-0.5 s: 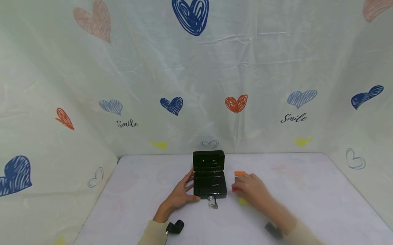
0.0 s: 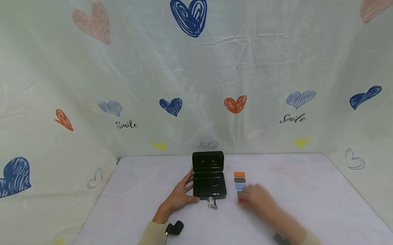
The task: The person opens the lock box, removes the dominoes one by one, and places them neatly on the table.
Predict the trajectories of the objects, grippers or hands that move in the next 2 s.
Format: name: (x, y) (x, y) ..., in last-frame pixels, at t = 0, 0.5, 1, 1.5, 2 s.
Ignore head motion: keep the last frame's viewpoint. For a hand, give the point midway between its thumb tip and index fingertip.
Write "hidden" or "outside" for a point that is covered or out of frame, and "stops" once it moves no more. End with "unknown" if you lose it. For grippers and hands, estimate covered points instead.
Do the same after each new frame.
red domino: (243, 201) (244, 208) stops
right hand: (240, 204) (240, 212) stops

